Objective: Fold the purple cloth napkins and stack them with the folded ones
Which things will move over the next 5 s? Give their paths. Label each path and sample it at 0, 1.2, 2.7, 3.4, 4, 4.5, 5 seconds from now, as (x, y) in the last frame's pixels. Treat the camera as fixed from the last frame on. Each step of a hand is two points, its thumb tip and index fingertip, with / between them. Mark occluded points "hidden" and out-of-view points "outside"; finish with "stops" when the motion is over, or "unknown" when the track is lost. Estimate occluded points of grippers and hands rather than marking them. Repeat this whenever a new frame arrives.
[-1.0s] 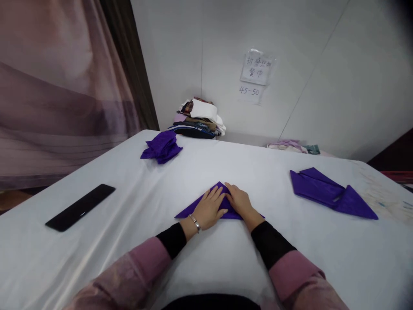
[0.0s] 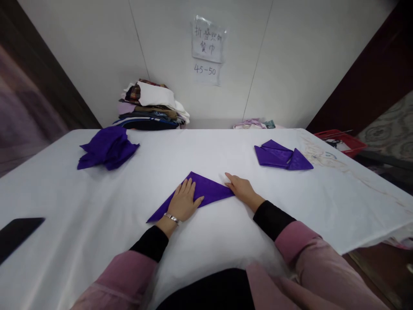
left hand: (203, 196)/(195, 182) (199, 199)/(195, 183) (156, 225)/(159, 225) (157, 221)/(160, 223) (156, 221)/(158, 226) stops
right hand: (227, 183)/(225, 174) (190, 196)/(191, 180) (198, 187)/(198, 171) (197, 178)/(193, 168) (197, 178)/(190, 170) stops

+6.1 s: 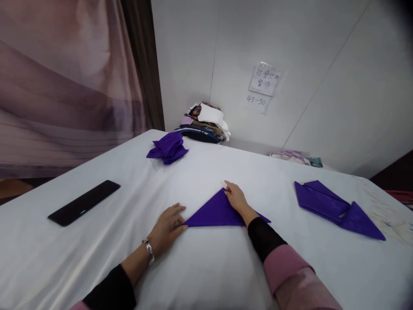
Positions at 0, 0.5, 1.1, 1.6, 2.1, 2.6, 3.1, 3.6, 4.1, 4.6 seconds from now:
left hand: (185, 225)/(183, 227) (182, 225)/(183, 227) (176, 223)/(180, 224) (216, 249)/(214, 219) (232, 222)/(227, 204) (227, 215)/(230, 202) (229, 214)/(225, 199) (225, 214)/(228, 201) (229, 215)/(226, 200) (214, 211)/(211, 195)
right hand: (227, 192)/(222, 182) (227, 192)/(224, 182) (227, 193)/(225, 183) (227, 193)/(224, 182) (227, 192)/(224, 181) (213, 196)/(212, 182) (255, 203)/(256, 190) (212, 213)/(213, 194) (235, 216)/(234, 198) (224, 216)/(224, 196)

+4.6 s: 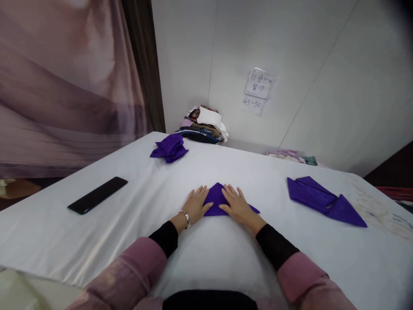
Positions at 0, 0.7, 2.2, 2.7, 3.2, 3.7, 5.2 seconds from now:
purple triangular cloth napkin: (217, 201) (219, 204) (221, 222) (223, 214) stops
left hand: (211, 203)/(209, 189) (183, 220)/(182, 218) (208, 223)/(211, 219) (208, 210)/(210, 200) (208, 210)/(210, 200) (205, 205)/(207, 198) (200, 208)/(203, 200)
right hand: (219, 206)/(220, 190) (209, 220)/(207, 204) (227, 239)/(219, 234) (232, 205)/(232, 200) (232, 200)/(234, 201) (233, 200)/(236, 196) (233, 193)/(234, 197)

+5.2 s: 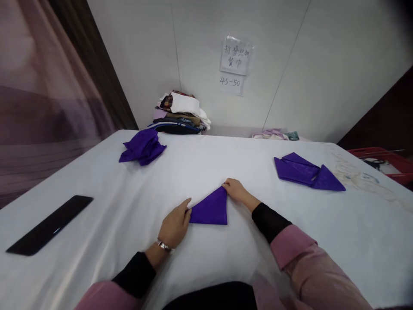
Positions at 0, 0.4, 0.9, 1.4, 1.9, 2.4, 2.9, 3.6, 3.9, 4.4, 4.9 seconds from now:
left hand: (189, 211)/(190, 200) (180, 217)/(183, 206) (191, 214)/(193, 205) (226, 229)/(221, 204) (226, 227)/(224, 206) (227, 230)/(221, 204) (215, 232)/(205, 206) (194, 237)/(182, 217) (194, 237)/(181, 217) (200, 227)/(202, 208) (203, 212)/(209, 204)
right hand: (223, 184)/(224, 189) (223, 186)/(224, 186) (223, 185)/(225, 186) (223, 185)/(228, 185) (202, 218)/(197, 199) (211, 199)/(209, 187) (211, 201)/(210, 188) unknown

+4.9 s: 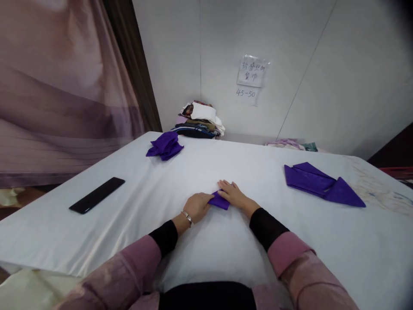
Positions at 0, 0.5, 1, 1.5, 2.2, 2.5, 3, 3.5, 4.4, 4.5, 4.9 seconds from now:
left hand: (208, 203)/(215, 198) (205, 196)/(207, 196) (218, 203)/(220, 190) (216, 208)/(222, 196) (219, 205)/(221, 191) (207, 206)/(206, 192) (186, 212)/(187, 202) (182, 208)/(186, 208) (172, 208)/(176, 210) (172, 205)/(177, 203) (221, 214)/(221, 195)
right hand: (219, 191)/(217, 183) (226, 198)/(224, 193) (226, 203)/(230, 200) (202, 220)/(206, 195) (212, 224)/(220, 201) stops

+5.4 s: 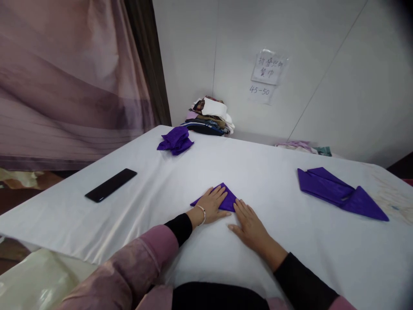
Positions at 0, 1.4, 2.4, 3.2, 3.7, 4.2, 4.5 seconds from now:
left hand: (231, 214)/(228, 193) (228, 211)/(232, 193) (203, 216)/(201, 196) (190, 205)/(195, 207) (185, 198)/(188, 195) (223, 210)/(217, 187) (207, 216)/(202, 194)
right hand: (231, 225)/(233, 204) (211, 203)/(215, 183) stops

